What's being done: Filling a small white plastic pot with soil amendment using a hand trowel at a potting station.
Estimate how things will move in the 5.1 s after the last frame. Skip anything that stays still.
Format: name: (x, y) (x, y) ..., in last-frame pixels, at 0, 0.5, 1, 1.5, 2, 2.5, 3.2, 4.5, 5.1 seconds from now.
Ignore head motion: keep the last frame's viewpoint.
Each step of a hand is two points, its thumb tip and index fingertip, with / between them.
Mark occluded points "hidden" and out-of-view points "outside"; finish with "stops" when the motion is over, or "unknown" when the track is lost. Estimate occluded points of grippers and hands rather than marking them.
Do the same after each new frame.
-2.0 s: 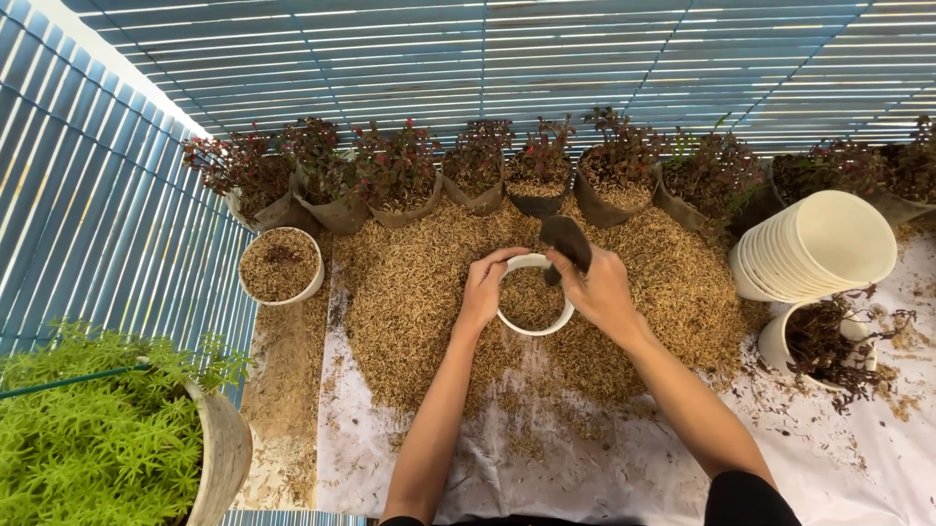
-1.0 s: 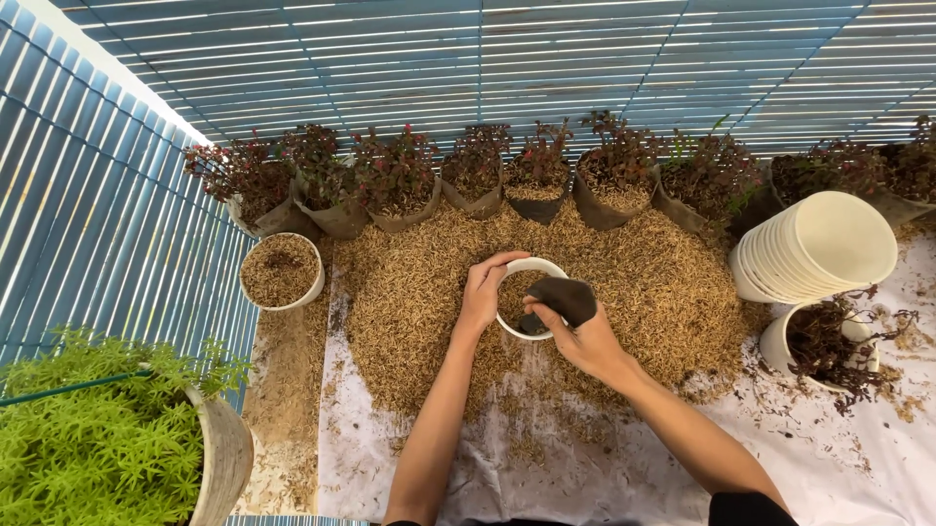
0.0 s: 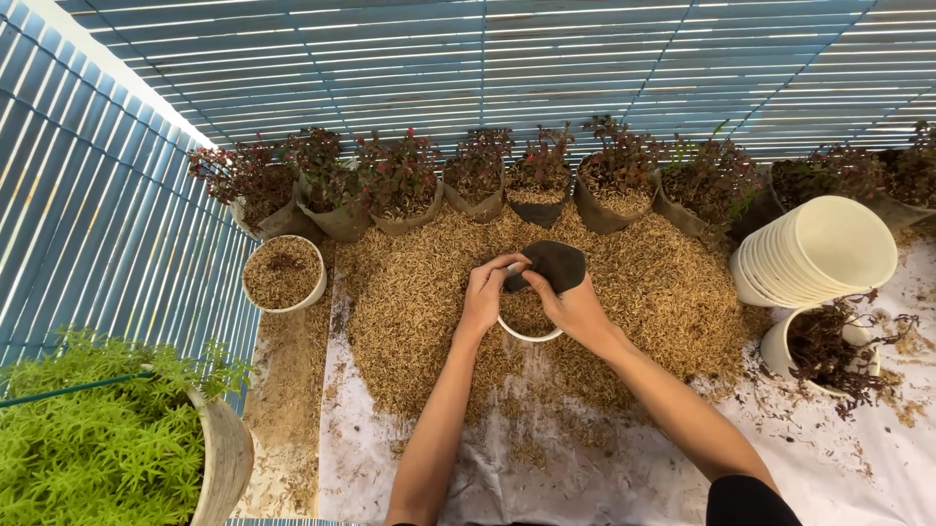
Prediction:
black hand trowel: (548, 267) (569, 265) (593, 292) (588, 286) (580, 277) (568, 292) (554, 295) (566, 277) (576, 292)
right hand: (527, 262)/(514, 264) (551, 270)/(549, 261) (572, 288)/(560, 283) (568, 285)/(556, 280) (562, 275)/(554, 264) (552, 289)/(540, 281) (538, 294)/(526, 289) (546, 277)/(536, 271) (563, 291)/(554, 288)

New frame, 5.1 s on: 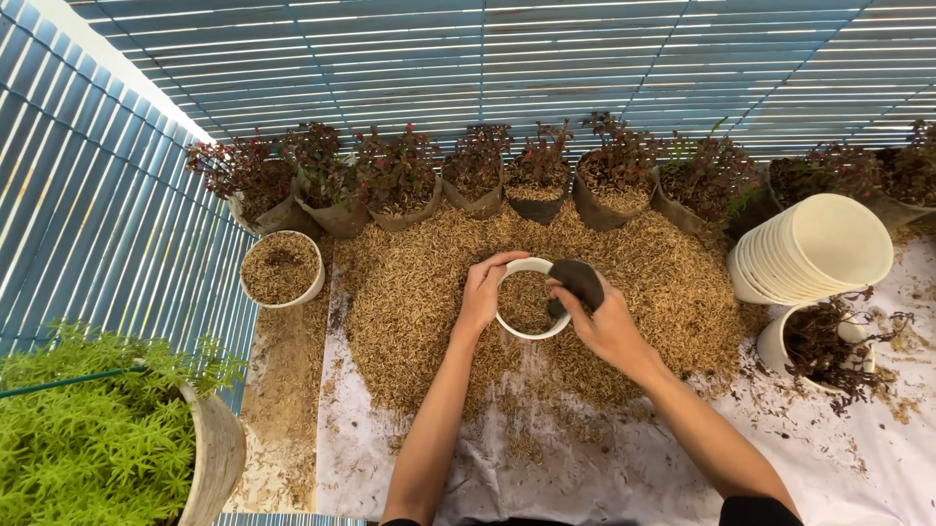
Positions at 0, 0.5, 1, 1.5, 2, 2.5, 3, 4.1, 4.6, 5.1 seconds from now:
black hand trowel: (573, 288) (564, 262) (546, 263) (622, 263) stops
right hand: (560, 287)/(551, 284) (552, 263)/(545, 255) (531, 269)/(525, 265) (641, 271)/(626, 261) (636, 284)/(624, 268) unknown

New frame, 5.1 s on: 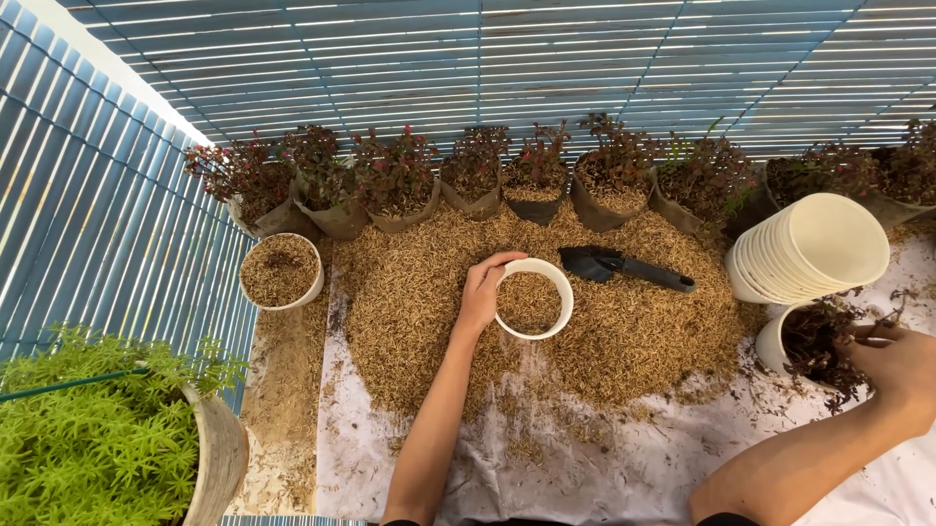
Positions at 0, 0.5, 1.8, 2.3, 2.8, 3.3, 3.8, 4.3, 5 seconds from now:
small dark red plant cutting: hidden (852, 326) hidden hidden (827, 290) (573, 298) (525, 284) (506, 282) (523, 286)
long dark plant stem: hidden hidden hidden hidden (881, 277) (631, 264) (579, 302) (640, 280) (842, 264)
left hand: (503, 264)/(526, 258) (502, 264)/(527, 258) (498, 271)/(525, 257) (500, 269)/(526, 256) (511, 268)/(524, 250) (595, 315)/(602, 282) (544, 302)/(528, 259) (507, 298)/(517, 256) (528, 301)/(507, 239)
right hand: (842, 347)/(845, 333) (878, 343)/(882, 337) unknown

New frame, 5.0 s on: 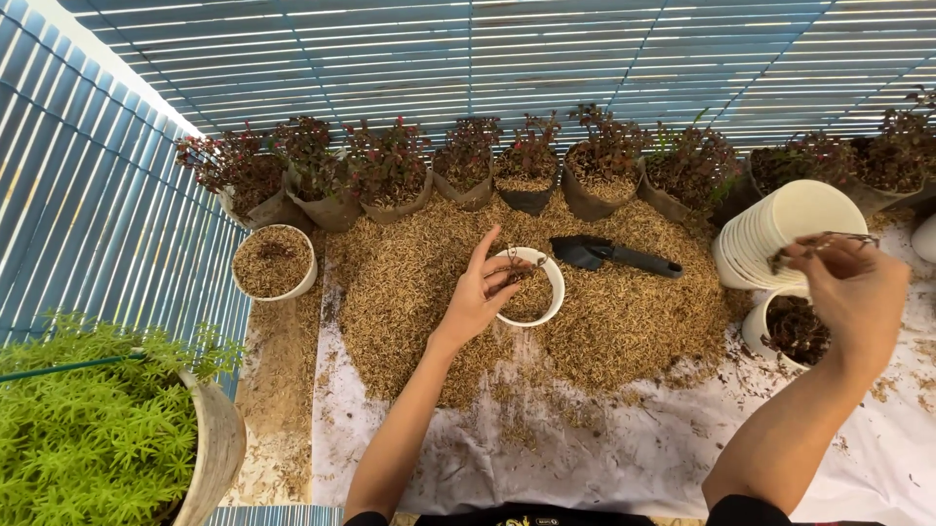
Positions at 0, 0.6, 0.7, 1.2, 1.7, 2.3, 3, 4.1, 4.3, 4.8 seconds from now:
long dark plant stem: (822, 245) (815, 299) hidden hidden hidden hidden hidden hidden hidden hidden
dark leafy sprig of cuttings: hidden hidden hidden (833, 361) (833, 361) (836, 358) (815, 296) (806, 313) (818, 301) (819, 297)
left hand: (520, 287)/(499, 226) (516, 290)/(506, 236) (518, 290)/(507, 238) (516, 287)/(505, 238) (518, 289)/(509, 240) (516, 289)/(507, 241) (517, 292)/(510, 253) (510, 283)/(506, 260) (507, 280)/(504, 261) (514, 287)/(513, 270)
right hand: (793, 253)/(795, 246) (808, 306)/(817, 297) (799, 310)/(793, 299) (854, 365)/(855, 338) (867, 377)/(838, 361) (856, 347)/(860, 343) (824, 308)/(823, 305) (811, 319)/(809, 308) (836, 294)/(833, 292) (833, 293)/(834, 290)

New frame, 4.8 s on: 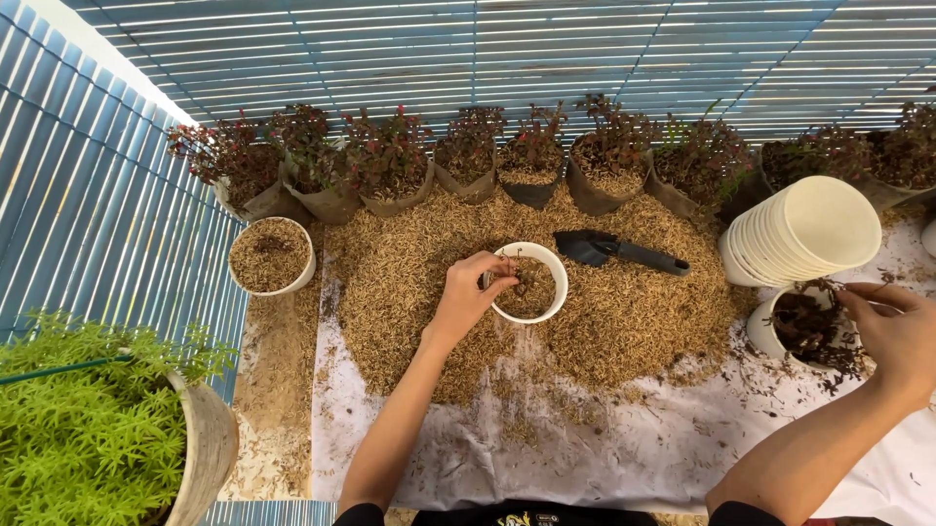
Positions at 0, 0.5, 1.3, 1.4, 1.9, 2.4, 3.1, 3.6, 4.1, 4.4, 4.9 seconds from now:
black hand trowel: (613, 250) (613, 250) (613, 250) (613, 250) (613, 250) (613, 250) (610, 252) (612, 226) (597, 229) (649, 232) (601, 234)
dark leafy sprig of cuttings: (828, 297) (891, 284) hidden hidden hidden hidden hidden hidden hidden hidden hidden
left hand: (516, 284)/(516, 267) (516, 285)/(516, 269) (513, 287)/(515, 270) (514, 286)/(516, 270) (517, 283)/(513, 275) (514, 286)/(510, 275) (517, 285)/(515, 283) stops
right hand: (842, 293)/(844, 290) (911, 278)/(906, 282) (841, 310)/(869, 286) (901, 313)/(891, 308) (549, 299)/(547, 276) (527, 284)/(555, 295) (603, 248)/(606, 221) (625, 233)/(617, 219) (617, 226)/(632, 235) (677, 227)/(690, 242) (601, 241)/(614, 240)

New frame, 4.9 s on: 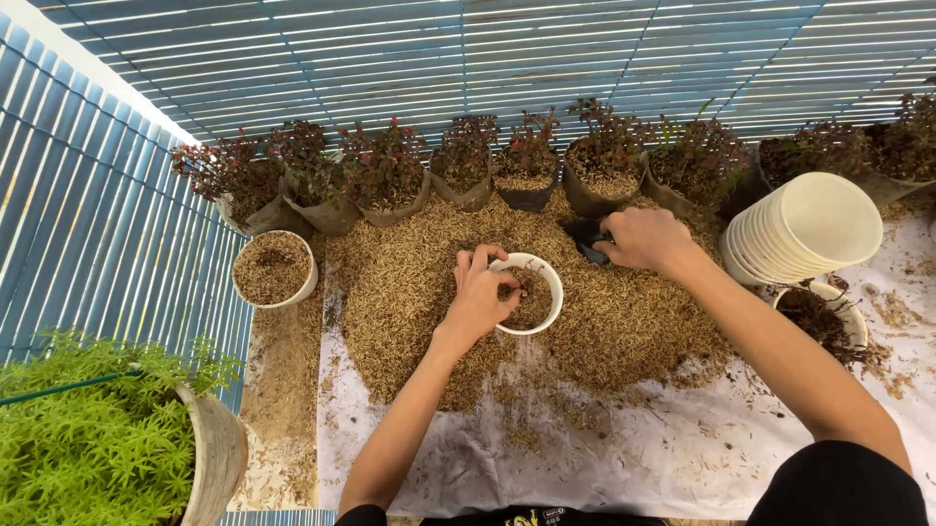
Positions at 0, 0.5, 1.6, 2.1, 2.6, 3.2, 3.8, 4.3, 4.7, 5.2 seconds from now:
black hand trowel: (597, 238) (575, 228) (586, 286) (586, 229) (591, 232) (596, 245) (596, 229) (576, 237) (574, 243) (592, 288)
left hand: (518, 294)/(513, 294) (517, 297)/(514, 295) (514, 296)/(511, 294) (513, 299)/(512, 297) (515, 297)/(514, 294) (517, 296)/(514, 294) (513, 296)/(514, 291) (515, 294)/(513, 286) (514, 287)/(513, 280) (516, 285)/(519, 268)
right hand: (597, 245)/(611, 243) (567, 248)/(577, 243) (608, 279)/(616, 286) (607, 231)/(612, 221) (622, 224)/(639, 233) (594, 247)/(621, 261) (609, 229)/(615, 235) (581, 238)/(585, 238) (588, 238)/(593, 239) (607, 282)/(630, 291)

